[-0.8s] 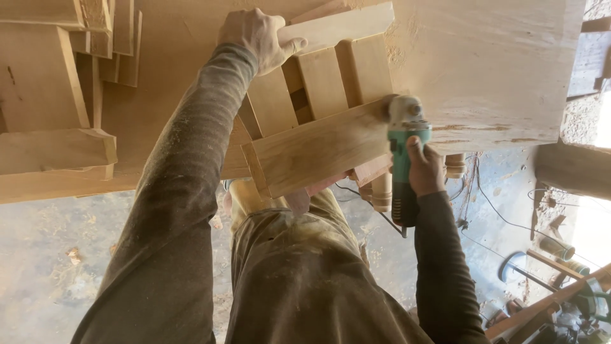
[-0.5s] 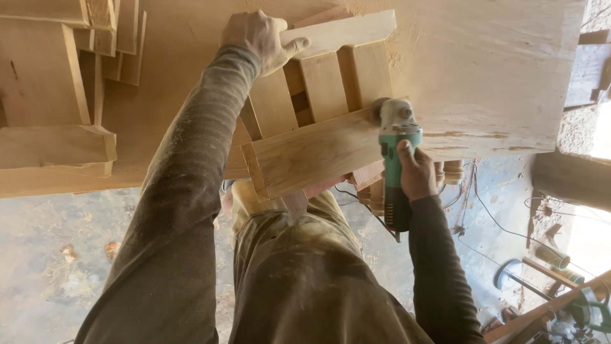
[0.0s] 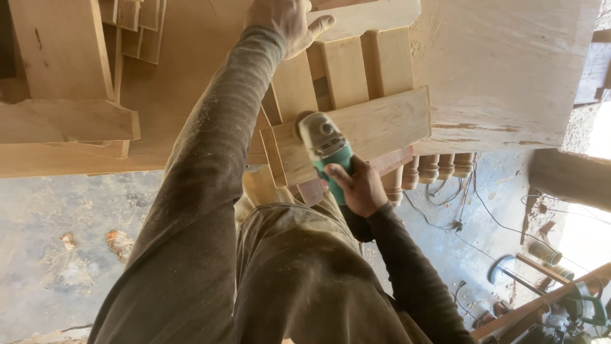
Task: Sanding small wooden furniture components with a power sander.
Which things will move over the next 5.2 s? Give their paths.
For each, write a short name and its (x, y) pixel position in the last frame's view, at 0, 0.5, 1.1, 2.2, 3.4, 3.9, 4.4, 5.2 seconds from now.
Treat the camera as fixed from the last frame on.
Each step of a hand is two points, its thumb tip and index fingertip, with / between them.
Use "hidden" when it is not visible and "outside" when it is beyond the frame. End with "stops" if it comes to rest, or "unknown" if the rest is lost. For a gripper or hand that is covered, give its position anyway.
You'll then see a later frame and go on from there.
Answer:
teal and black angle grinder sander: (335, 168) (365, 164) (428, 151) (320, 191) (356, 175) (353, 181) (422, 162) (337, 188)
left hand: (334, 23)/(299, 14) (329, 11)/(294, 30) (319, 12)/(287, 33) (311, 13)/(290, 15) (319, 6)/(287, 24) (318, 2)/(289, 12) (314, 7)/(285, 20) outside/(287, 2)
right hand: (333, 166)/(333, 163) (362, 159)/(360, 160) (440, 132)/(420, 142) (312, 195)/(320, 186) (355, 172)/(353, 170) (348, 179)/(349, 174) (431, 145)/(412, 154) (331, 198)/(339, 185)

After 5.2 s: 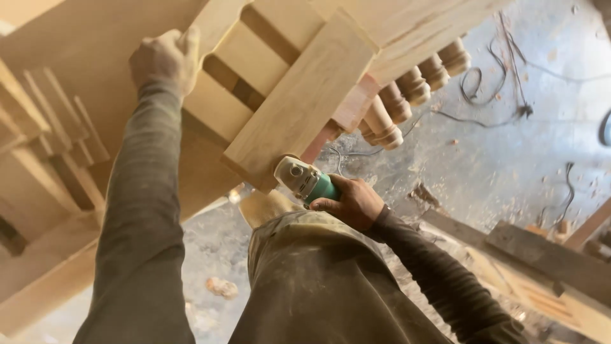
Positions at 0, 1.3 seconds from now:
teal and black angle grinder sander: (319, 188) (308, 176)
left hand: (198, 28)/(188, 49) (175, 7)/(166, 41)
right hand: (313, 204)/(323, 182) (302, 194)/(314, 171)

